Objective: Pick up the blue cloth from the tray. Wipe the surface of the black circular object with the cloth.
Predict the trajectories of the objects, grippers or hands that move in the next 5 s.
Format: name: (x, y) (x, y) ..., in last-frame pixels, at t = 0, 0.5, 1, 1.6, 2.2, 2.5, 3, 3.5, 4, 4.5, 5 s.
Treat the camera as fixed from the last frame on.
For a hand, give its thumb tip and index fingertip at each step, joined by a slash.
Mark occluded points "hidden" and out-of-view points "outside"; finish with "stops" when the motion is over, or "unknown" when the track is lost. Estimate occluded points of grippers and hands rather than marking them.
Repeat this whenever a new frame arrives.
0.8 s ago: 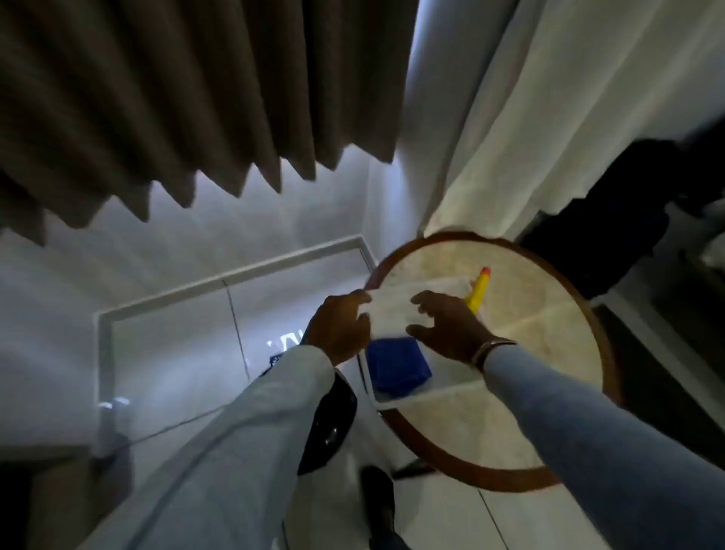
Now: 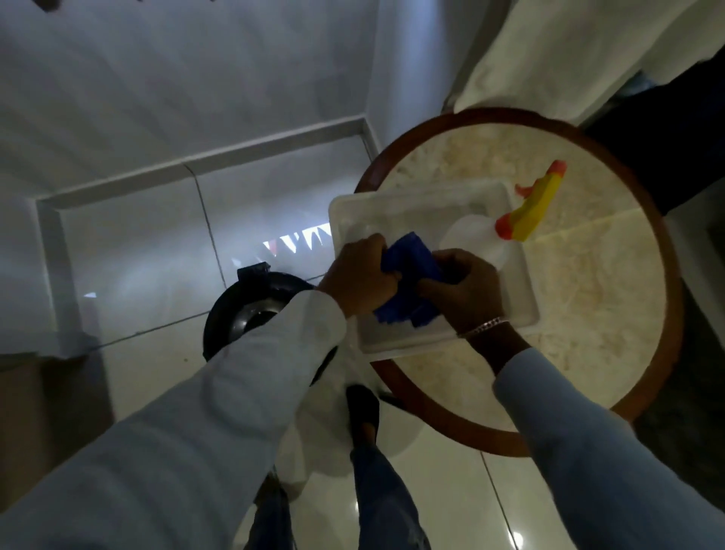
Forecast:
blue cloth: (409, 279) (261, 322) (250, 318) (262, 337) (254, 337) (267, 351) (276, 330) (285, 338) (292, 346) (293, 346) (237, 333)
left hand: (394, 271)/(386, 263) (254, 315)/(246, 303) (242, 384)/(211, 317) (244, 382)/(221, 314) (244, 382)/(221, 314) (245, 383)/(222, 316) (245, 383)/(224, 315) (248, 382)/(223, 314) (249, 382)/(222, 313) (246, 383)/(223, 313) (228, 321)/(250, 310)
right hand: (416, 282)/(424, 259) (267, 329)/(271, 293) (238, 338)/(247, 305) (242, 360)/(247, 326) (236, 350)/(242, 322) (251, 373)/(253, 343) (260, 343)/(265, 317) (274, 348)/(274, 323) (278, 347)/(304, 325) (286, 359)/(293, 332) (239, 343)/(245, 307)

